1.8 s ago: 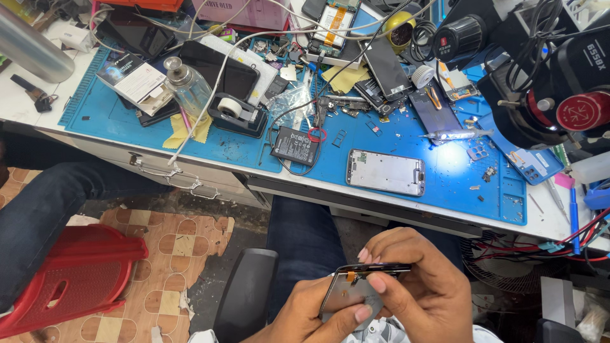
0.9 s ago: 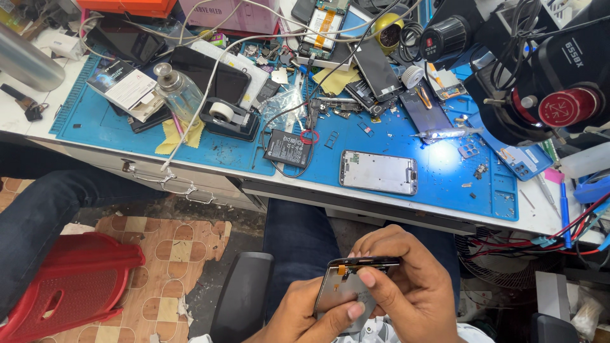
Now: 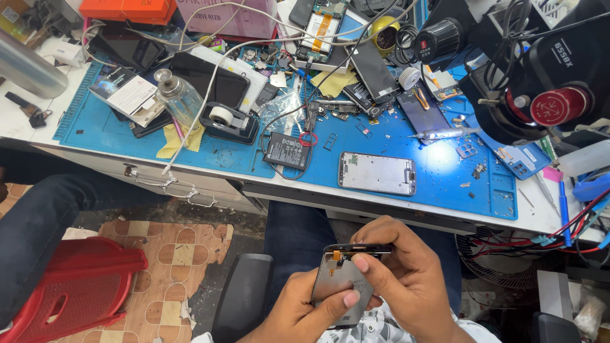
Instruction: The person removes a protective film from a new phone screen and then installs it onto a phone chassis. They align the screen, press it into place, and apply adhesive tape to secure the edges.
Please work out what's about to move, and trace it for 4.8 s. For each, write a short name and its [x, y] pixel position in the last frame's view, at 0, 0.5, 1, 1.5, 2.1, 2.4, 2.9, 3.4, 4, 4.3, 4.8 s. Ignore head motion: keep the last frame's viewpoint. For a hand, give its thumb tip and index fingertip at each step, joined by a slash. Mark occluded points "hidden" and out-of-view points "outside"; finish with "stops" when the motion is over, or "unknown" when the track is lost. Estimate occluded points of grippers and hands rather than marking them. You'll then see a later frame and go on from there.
left hand: [351, 293]/[367, 283] [348, 294]/[361, 287] [349, 290]/[364, 275] [319, 251]/[340, 254] [318, 248]/[329, 258] [317, 248]/[328, 260] [320, 249]/[333, 257] [321, 249]/[333, 254] [325, 254]/[334, 258] [343, 271]/[340, 248] [344, 275]/[338, 251]
right hand: [361, 259]/[362, 252] [359, 256]/[358, 247] [360, 255]/[359, 245] [355, 241]/[357, 233] [349, 245]/[351, 235] [348, 247]/[349, 235] [350, 246]/[350, 236] [349, 246]/[349, 235] [351, 247]/[351, 237] [356, 245]/[355, 233] [361, 249]/[355, 243]

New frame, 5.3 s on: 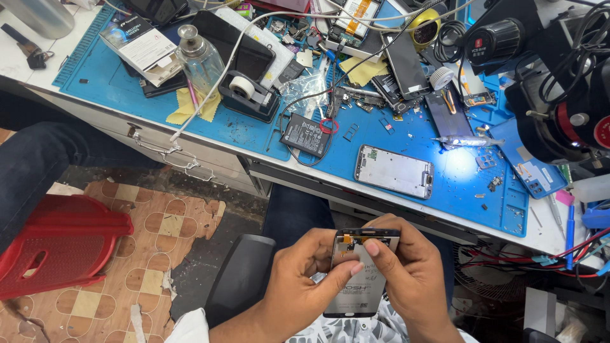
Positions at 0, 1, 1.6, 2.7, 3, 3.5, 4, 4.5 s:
phone screen with orange flex cable: [358, 273] [342, 287] [338, 281] [314, 238] [291, 220] [284, 214] [267, 175] [263, 167]
left hand: [356, 266]/[351, 243] [331, 268]/[316, 261] [329, 262]/[316, 257] [309, 207]/[310, 219] [280, 185]/[290, 187] [273, 178]/[282, 186] [266, 133]/[270, 121] [262, 126]/[259, 105]
right hand: [371, 244]/[365, 239] [356, 274]/[350, 263] [348, 258]/[344, 254] [323, 206]/[315, 206] [316, 171]/[305, 172] [301, 112]/[302, 114] [259, 86]/[262, 80] [263, 85]/[263, 85]

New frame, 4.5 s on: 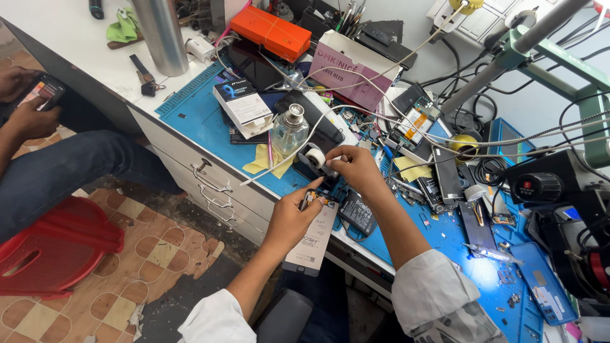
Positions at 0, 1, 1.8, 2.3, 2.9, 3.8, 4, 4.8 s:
piece of clear tape: hidden hidden hidden hidden hidden [335, 172] [336, 174] [367, 192]
right hand: [326, 163]/[325, 162] [306, 151]/[328, 153] [303, 135]/[329, 145] [321, 160]/[331, 162] [315, 159]/[341, 170] [339, 171]/[343, 175] [340, 175]/[345, 180] [374, 188]/[372, 189]

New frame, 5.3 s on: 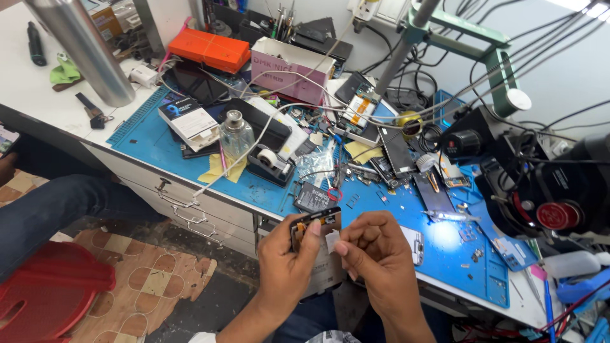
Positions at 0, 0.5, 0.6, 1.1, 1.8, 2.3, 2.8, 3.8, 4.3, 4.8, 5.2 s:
phone screen with orange flex cable: [322, 253] [345, 271] [347, 272] [341, 264] [339, 259] [337, 259] [338, 264] [343, 289] [336, 285] [333, 283] [339, 285]
piece of clear tape: [333, 242] [354, 253] [354, 254] [352, 254] [351, 256] [350, 257] [348, 260] [350, 263] [344, 258] [341, 258] [352, 264]
left hand: [316, 225]/[317, 224] [342, 250]/[341, 240] [342, 251]/[341, 241] [344, 252]/[342, 243] [345, 256]/[345, 245] [343, 258]/[343, 248] [341, 261]/[339, 252] [337, 266]/[338, 258] [330, 261]/[333, 254] [330, 257]/[332, 255] [336, 266]/[336, 260]
right hand: [341, 246]/[353, 228] [364, 254]/[383, 243] [366, 254]/[385, 243] [361, 250]/[382, 241] [360, 251]/[380, 243] [358, 250]/[375, 245] [356, 255]/[373, 246] [357, 259]/[364, 263] [352, 268]/[356, 262] [342, 267]/[349, 256] [357, 272]/[365, 257]

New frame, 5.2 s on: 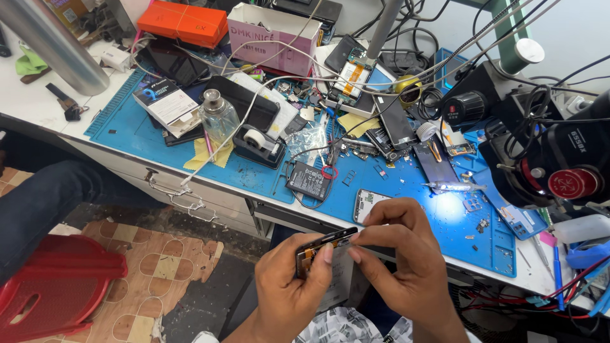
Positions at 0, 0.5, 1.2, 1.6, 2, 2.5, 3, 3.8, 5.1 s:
phone screen with orange flex cable: [332, 269] [333, 272] [333, 270] [274, 252] [258, 209] stops
piece of clear tape: hidden hidden hidden hidden hidden [276, 147] [280, 145] [283, 149] [286, 159]
left hand: [328, 249]/[328, 242] [333, 254]/[332, 248] [330, 255]/[327, 249] [277, 213]/[280, 206] [264, 172]/[262, 151] [266, 170]/[268, 154] stops
right hand: [350, 254]/[358, 238] [353, 251]/[359, 240] [381, 228]/[384, 220] [337, 186]/[339, 182] [268, 136]/[274, 135] [277, 144]/[281, 145] [285, 144]/[290, 146] [286, 148]/[294, 132] [277, 154]/[286, 138]

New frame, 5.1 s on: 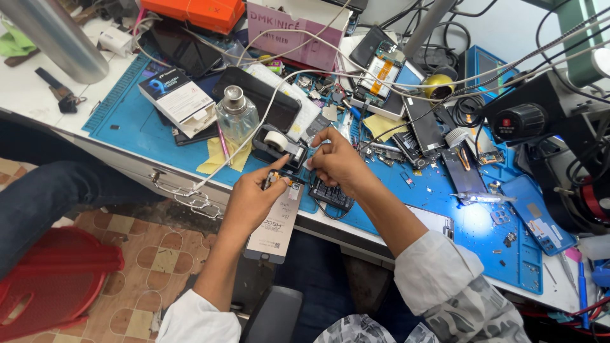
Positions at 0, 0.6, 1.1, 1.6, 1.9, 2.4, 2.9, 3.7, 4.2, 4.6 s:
phone screen with orange flex cable: [276, 221] [317, 250] [401, 340] outside outside outside stops
piece of clear tape: [309, 164] [377, 205] [446, 291] outside outside outside outside outside outside outside
left hand: [290, 179]/[289, 156] [318, 208]/[319, 214] [403, 289]/[397, 291] outside outside outside outside outside outside outside
right hand: [300, 159]/[309, 141] [386, 208]/[381, 198] [462, 290]/[456, 284] outside outside outside outside outside outside outside

